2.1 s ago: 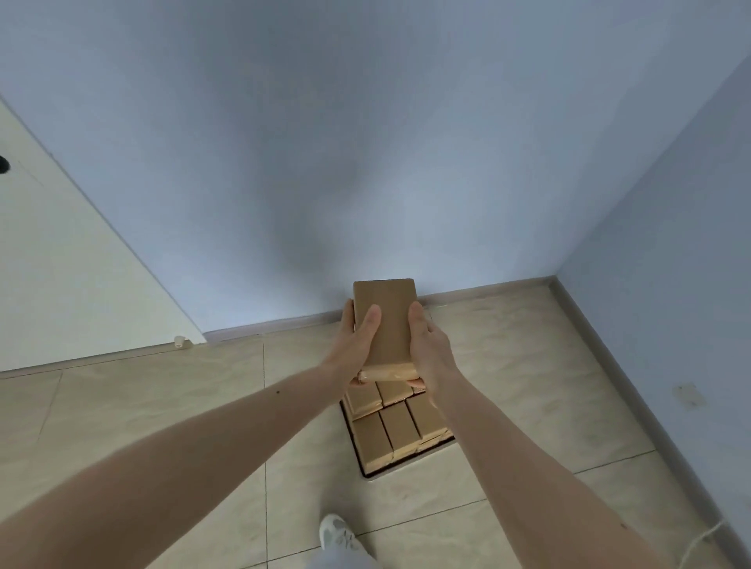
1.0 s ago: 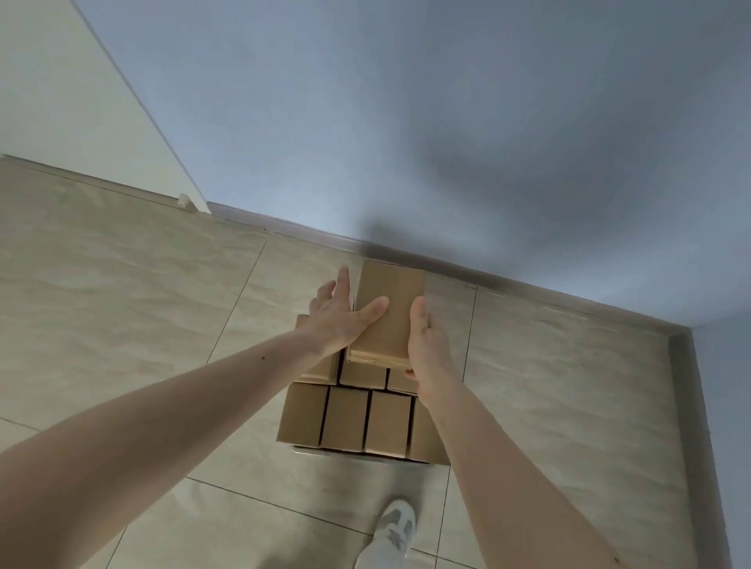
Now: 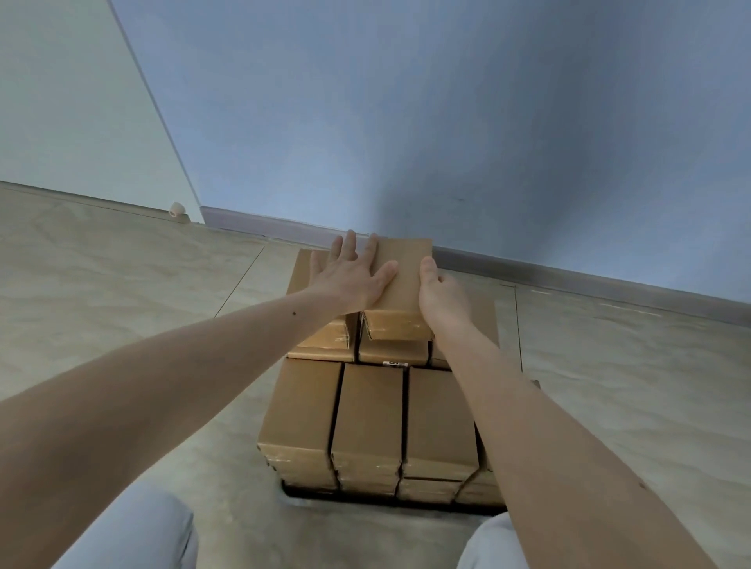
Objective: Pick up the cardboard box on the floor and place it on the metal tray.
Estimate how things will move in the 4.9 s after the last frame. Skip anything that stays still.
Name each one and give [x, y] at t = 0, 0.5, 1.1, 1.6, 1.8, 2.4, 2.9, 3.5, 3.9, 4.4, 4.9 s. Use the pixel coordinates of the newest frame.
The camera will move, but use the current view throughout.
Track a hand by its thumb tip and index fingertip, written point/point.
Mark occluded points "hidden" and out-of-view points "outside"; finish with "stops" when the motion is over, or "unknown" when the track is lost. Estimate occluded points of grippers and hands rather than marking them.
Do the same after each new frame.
brown cardboard box: [398, 289] [393, 295] [392, 301] [392, 304] [393, 297] [393, 297] [393, 297] hidden hidden hidden hidden
left hand: [393, 262]/[371, 231] [388, 267]/[367, 240] [392, 274]/[368, 245] [390, 266]/[362, 239] [384, 246]/[355, 230] [347, 189]/[316, 203] outside unknown
right hand: [431, 255]/[420, 280] [422, 263]/[420, 288] [420, 271]/[425, 290] [428, 260]/[438, 278] [431, 254]/[439, 265] [451, 189]/[459, 195] outside unknown

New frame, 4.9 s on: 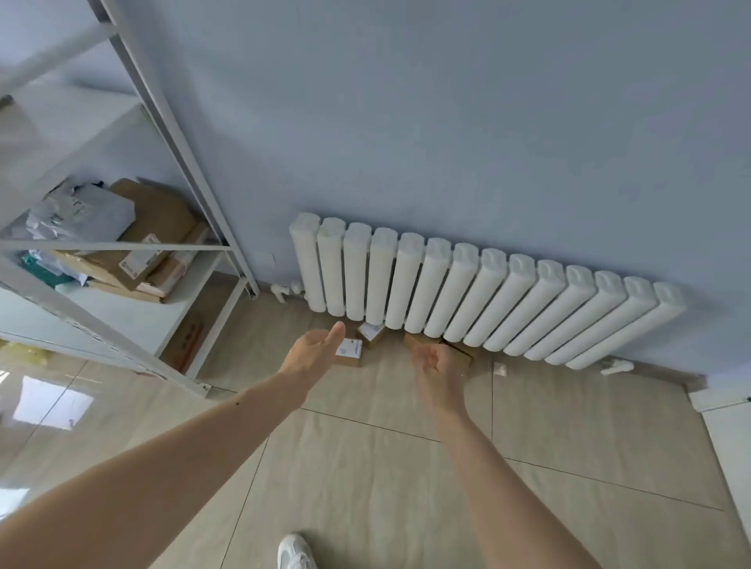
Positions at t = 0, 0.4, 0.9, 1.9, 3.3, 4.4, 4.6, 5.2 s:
brown cardboard box with white label: [349, 351] [349, 351] [349, 351] [344, 354] [459, 296] outside outside hidden
left hand: [342, 321]/[331, 341] [318, 287]/[313, 299] [325, 311]/[324, 319] [336, 329]/[334, 336] [470, 243]/[464, 237] outside unknown
right hand: [417, 345]/[417, 347] [377, 307]/[377, 310] [361, 322]/[360, 324] [358, 336]/[357, 351] [493, 276]/[478, 303] unknown

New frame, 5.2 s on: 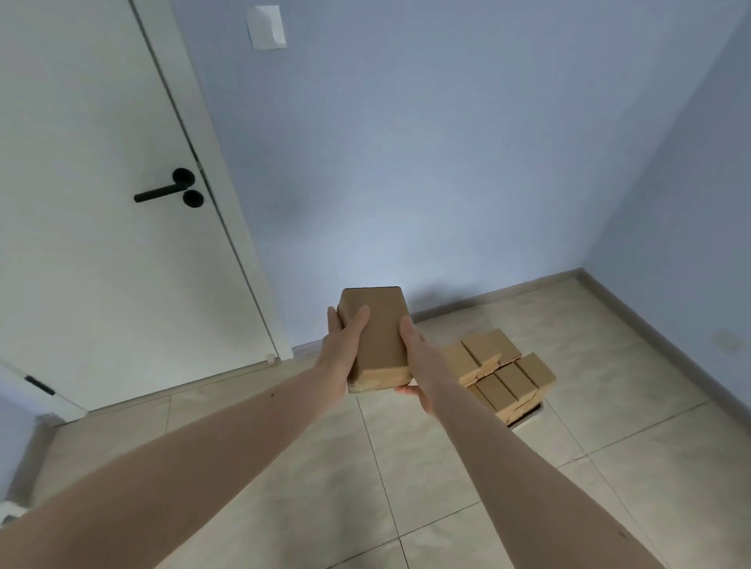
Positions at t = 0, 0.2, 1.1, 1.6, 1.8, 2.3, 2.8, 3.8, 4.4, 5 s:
brown cardboard box with white label: [375, 337] [448, 311] [581, 254] [561, 262] [553, 281] [527, 325] [516, 337] stops
left hand: [369, 303]/[359, 309] [437, 288]/[424, 293] [573, 247]/[553, 246] [556, 258]/[532, 252] [549, 278]/[525, 269] [524, 320]/[504, 317] [511, 327]/[490, 323] [507, 332]/[482, 324] [508, 329]/[484, 325] [507, 328]/[488, 322]
right hand: [405, 317]/[391, 327] [470, 298]/[456, 307] [589, 245]/[578, 257] [566, 257]/[562, 264] [560, 279]/[554, 284] [531, 317]/[525, 326] [521, 325]/[514, 332] [514, 329]/[512, 335] stops

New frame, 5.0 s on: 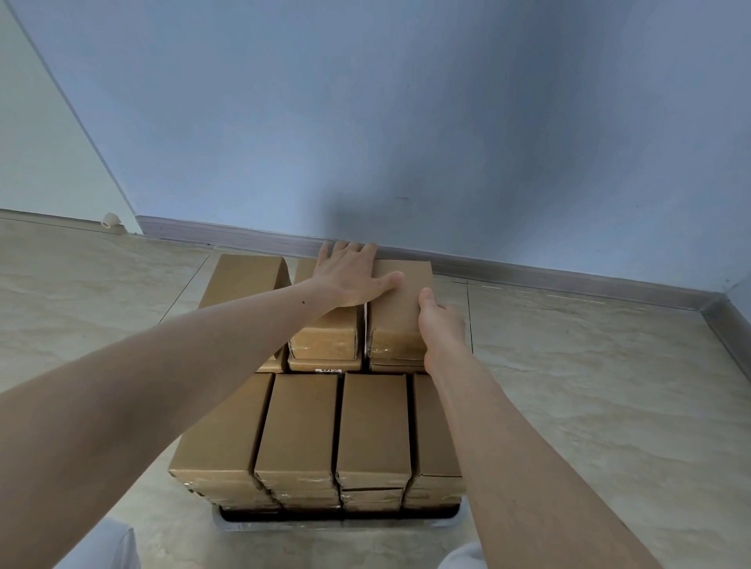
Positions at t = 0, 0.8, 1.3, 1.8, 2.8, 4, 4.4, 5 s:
left hand: [400, 271]/[374, 248] [380, 272]/[370, 250] [379, 266]/[363, 245] [310, 195]/[296, 193] unknown
right hand: [428, 288]/[421, 304] [429, 287]/[425, 306] [431, 279]/[448, 292] [384, 184]/[402, 182] unknown

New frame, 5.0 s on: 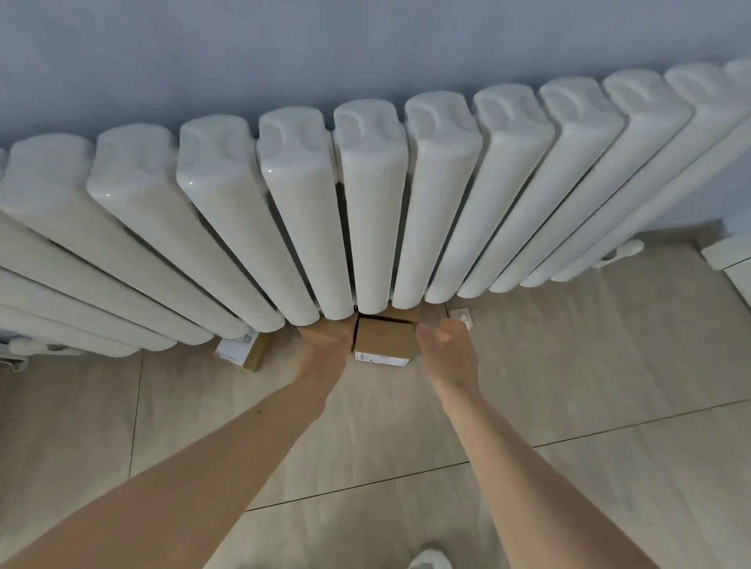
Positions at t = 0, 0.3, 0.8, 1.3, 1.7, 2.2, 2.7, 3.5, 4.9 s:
brown cardboard box with white label: [384, 341] [384, 341] [386, 344] [383, 379] [373, 393] [401, 390] [422, 386] outside hidden
left hand: [347, 334]/[343, 345] [362, 339]/[348, 347] [376, 346]/[356, 347] [380, 357]/[361, 368] [387, 368]/[345, 371] [409, 372]/[391, 372] [432, 361]/[415, 362] outside unknown
right hand: [424, 330]/[430, 331] [395, 333]/[402, 341] [394, 334]/[410, 338] [403, 365]/[405, 379] [385, 388]/[395, 405] [425, 388]/[414, 403] [450, 379]/[431, 389] outside unknown

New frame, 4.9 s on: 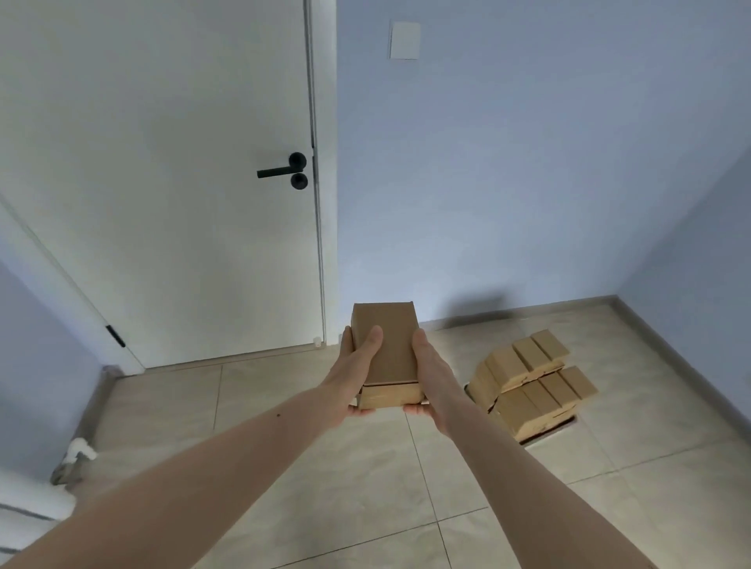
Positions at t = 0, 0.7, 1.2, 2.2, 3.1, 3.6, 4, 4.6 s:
brown cardboard box with white label: [386, 352] [536, 265] [597, 256] [586, 350] [542, 395] stops
left hand: [380, 323]/[362, 326] [538, 240]/[515, 252] [597, 235]/[577, 245] [584, 338]/[573, 346] [545, 387]/[534, 393] [539, 387]/[525, 392] [538, 387]/[524, 395] [536, 385]/[517, 394]
right hand: [419, 329]/[402, 336] [567, 249]/[547, 265] [621, 241]/[600, 255] [598, 337]/[585, 344] [551, 384]/[544, 390] [540, 382]/[538, 386] [540, 383]/[538, 386] [549, 381]/[546, 383]

